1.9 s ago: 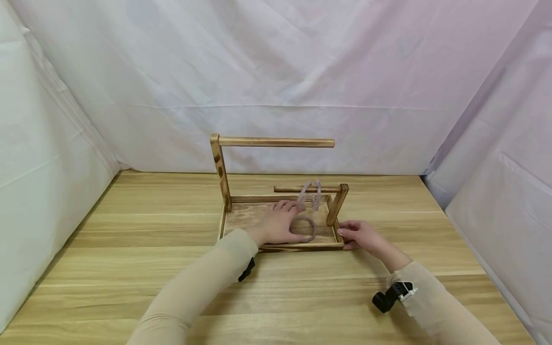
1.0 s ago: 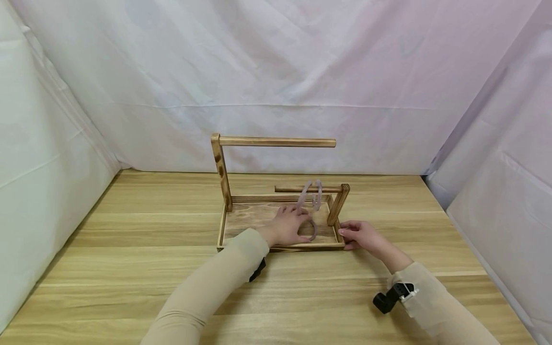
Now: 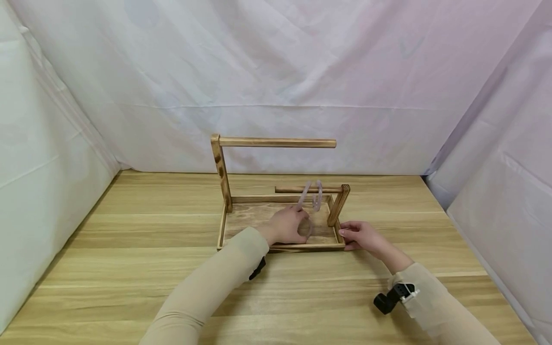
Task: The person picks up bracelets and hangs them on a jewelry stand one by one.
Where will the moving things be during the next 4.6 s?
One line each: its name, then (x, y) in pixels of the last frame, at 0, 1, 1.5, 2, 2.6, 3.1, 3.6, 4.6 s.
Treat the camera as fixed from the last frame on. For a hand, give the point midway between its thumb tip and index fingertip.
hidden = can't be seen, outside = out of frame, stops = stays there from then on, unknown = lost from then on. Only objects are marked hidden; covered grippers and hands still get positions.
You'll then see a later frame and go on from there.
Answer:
translucent pale pink bracelet: (301, 227) (290, 225) (281, 222) (275, 217) (269, 210) (268, 206) (265, 203) (263, 199)
left hand: (310, 230) (297, 227) (288, 222) (281, 218) (274, 214) (272, 208) (270, 204) (267, 200)

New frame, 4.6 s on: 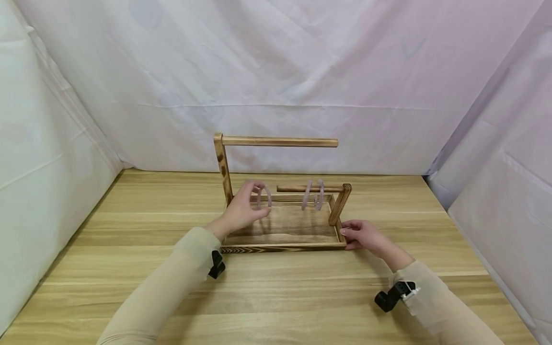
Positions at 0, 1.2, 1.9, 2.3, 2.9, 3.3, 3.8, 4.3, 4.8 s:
translucent pale pink bracelet: (265, 198) (269, 192) (278, 189) (282, 188) (285, 187) (289, 187) (291, 188) stops
left hand: (268, 199) (272, 190) (282, 188) (285, 187) (290, 186) (293, 187) (295, 187) stops

